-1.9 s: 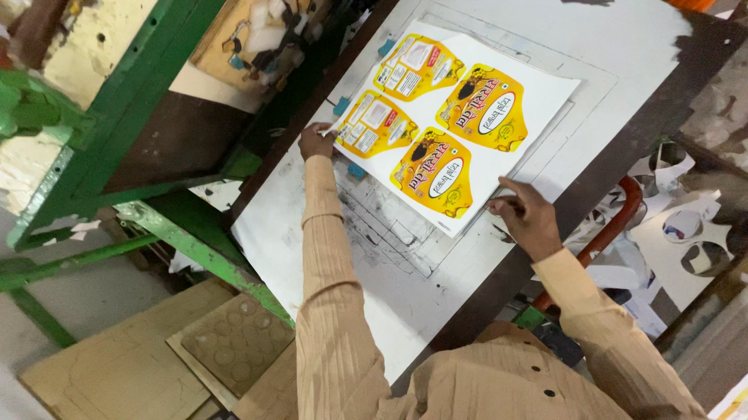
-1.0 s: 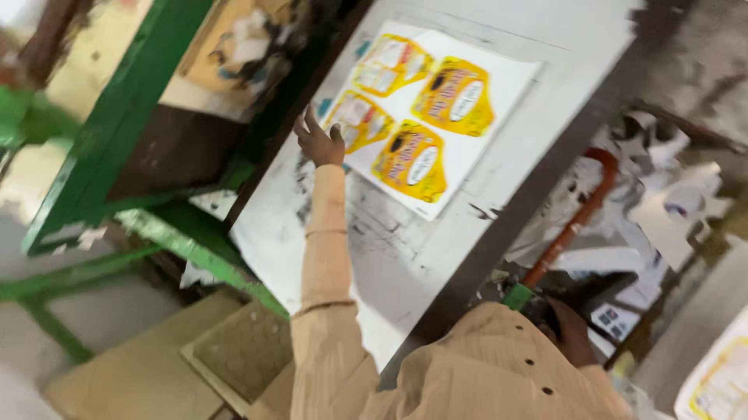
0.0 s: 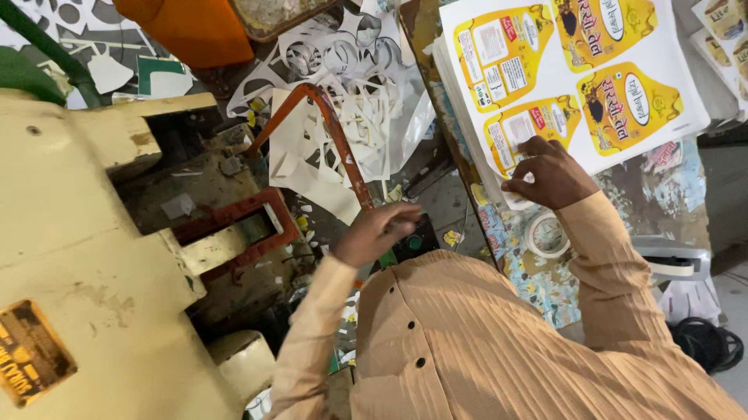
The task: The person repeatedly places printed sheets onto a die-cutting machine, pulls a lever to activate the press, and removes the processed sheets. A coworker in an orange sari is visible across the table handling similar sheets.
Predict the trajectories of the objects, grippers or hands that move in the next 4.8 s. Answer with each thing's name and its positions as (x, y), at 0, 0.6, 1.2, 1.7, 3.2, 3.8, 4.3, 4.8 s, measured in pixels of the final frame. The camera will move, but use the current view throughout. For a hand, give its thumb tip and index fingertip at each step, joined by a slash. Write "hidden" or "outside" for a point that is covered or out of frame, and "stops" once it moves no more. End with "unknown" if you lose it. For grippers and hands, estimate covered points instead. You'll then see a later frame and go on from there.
white sheet with yellow labels: (573, 76) (543, 93) (482, 95) (263, 183) (137, 245) stops
white sheet with yellow labels: hidden (519, 75) (519, 75) (519, 75) (519, 75) (519, 75) (555, 75) (543, 59)
left hand: (412, 228)/(417, 209) (481, 176)/(491, 172) (376, 136)/(379, 102) (176, 312)/(171, 277) (85, 258)/(65, 246) (314, 258)/(309, 234) (419, 230)/(425, 215) (457, 193)/(477, 185)
right hand: (508, 186)/(518, 178) (502, 208)/(502, 194) (581, 170)/(573, 165) (368, 182)/(351, 145) (381, 241)/(355, 218) (473, 187)/(487, 168) (494, 178)/(509, 174) (531, 161)/(532, 158)

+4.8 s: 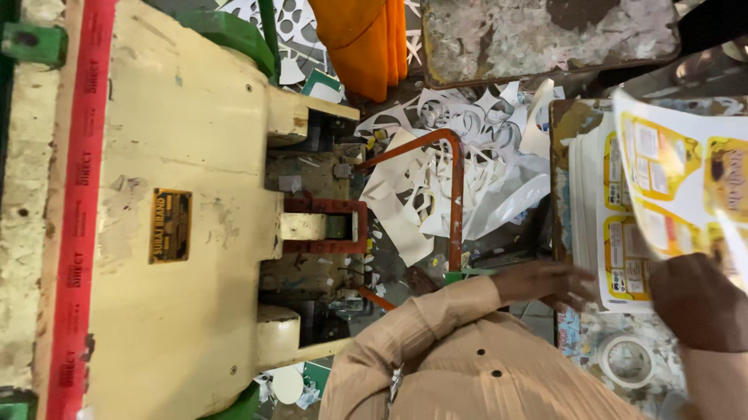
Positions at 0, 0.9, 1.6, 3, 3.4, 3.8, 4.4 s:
white sheet with yellow labels: (695, 192) (433, 206) (214, 187) (190, 207) hidden hidden hidden
white sheet with yellow labels: (625, 233) (625, 233) (625, 233) (625, 233) (625, 233) (625, 233) (672, 239)
left hand: (570, 274)/(587, 277) (349, 230)/(359, 204) (192, 237)/(184, 234) (400, 269)/(407, 246) (472, 299)/(476, 287) (507, 293)/(514, 286) (554, 290)/(560, 288)

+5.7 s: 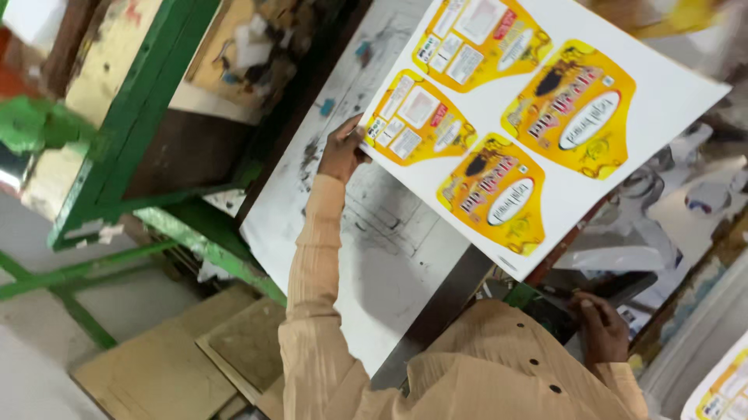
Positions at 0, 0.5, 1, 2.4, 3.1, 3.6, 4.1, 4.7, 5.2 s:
white sheet with yellow labels: (508, 123) (420, 115) (427, 123) hidden hidden (349, 92) (349, 92) (349, 92) hidden
white sheet with yellow labels: (725, 394) hidden hidden outside outside (692, 222) (483, 136) (402, 93) (423, 103)
left hand: (364, 127)/(371, 119) (330, 135)/(325, 127) (329, 144)/(329, 135) (546, 301)/(559, 292) (689, 333)/(698, 339) (623, 124)/(647, 114) (355, 162)/(361, 141) (320, 127)/(315, 121) (314, 129)/(304, 120)
right hand: (588, 302)/(581, 296) (571, 316)/(576, 302) (555, 321)/(565, 291) (706, 384)/(725, 388) (657, 365)/(698, 348) (601, 304)/(589, 286) (541, 206)/(561, 171) (436, 134)/(449, 98) (537, 255)/(538, 238)

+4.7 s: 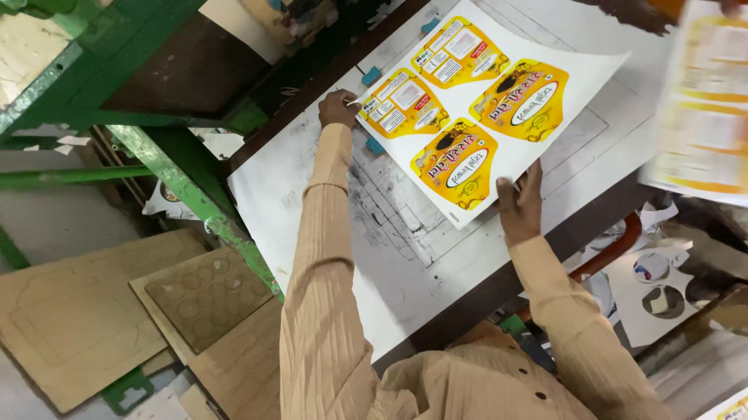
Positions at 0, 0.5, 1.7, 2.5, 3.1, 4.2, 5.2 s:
white sheet with yellow labels: hidden hidden outside outside outside (451, 98) (452, 127)
left hand: (357, 105)/(354, 97) (347, 103)/(341, 88) (547, 379)/(559, 369) outside (705, 307)/(727, 305) (348, 96)/(343, 84) (460, 148)/(474, 138)
right hand: (502, 182)/(529, 149) (542, 326)/(549, 310) outside outside outside (493, 161)/(527, 130) (492, 344)/(515, 322)

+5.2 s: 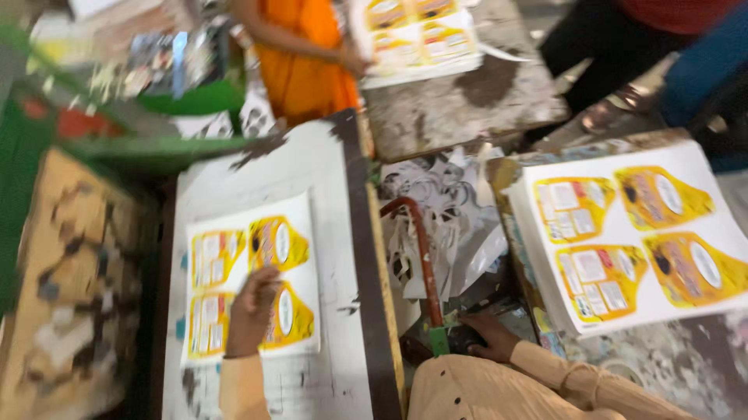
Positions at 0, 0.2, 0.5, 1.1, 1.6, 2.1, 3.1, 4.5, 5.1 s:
white sheet with yellow labels: (625, 236) (625, 236) (625, 236) (651, 247) (614, 262) (518, 204) (264, 255) (211, 280) (211, 280)
left hand: (272, 288)/(273, 273) (378, 313)/(382, 290) (435, 331)/(436, 311) (506, 324)/(511, 319) (532, 285)/(547, 286) (431, 209)/(437, 190) (175, 342)/(172, 337) (346, 323)/(351, 298) (438, 341)/(443, 326)
right hand: (466, 346)/(456, 314) (491, 330)/(485, 309) (572, 323)/(588, 295) (597, 310)/(601, 308) (531, 320)/(535, 312) (513, 317)/(498, 306) (268, 264)/(261, 240) (504, 311)/(506, 290) (559, 317)/(569, 310)

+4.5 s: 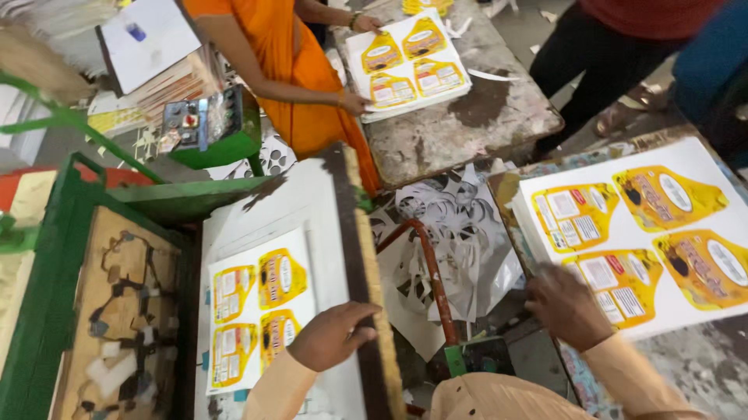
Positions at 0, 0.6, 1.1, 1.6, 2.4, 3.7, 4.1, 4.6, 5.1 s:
white sheet with yellow labels: (637, 239) (649, 240) (631, 254) (510, 230) (297, 314) (257, 309) (257, 309) hidden hidden
left hand: (369, 333)/(373, 308) (466, 347)/(470, 332) (534, 301)/(554, 299) (409, 239)/(413, 226) (230, 409)/(225, 392) (195, 375)/(172, 373) (339, 329)/(340, 305) (486, 362)/(488, 334) (545, 363)/(552, 351)
right hand: (532, 312)/(531, 289) (595, 315)/(604, 307) (548, 323)/(551, 303) (527, 333)/(506, 335) (345, 319)/(331, 288) (451, 369)/(436, 342) (482, 352)/(478, 332) (574, 333)/(590, 316) (578, 315)/(587, 305)

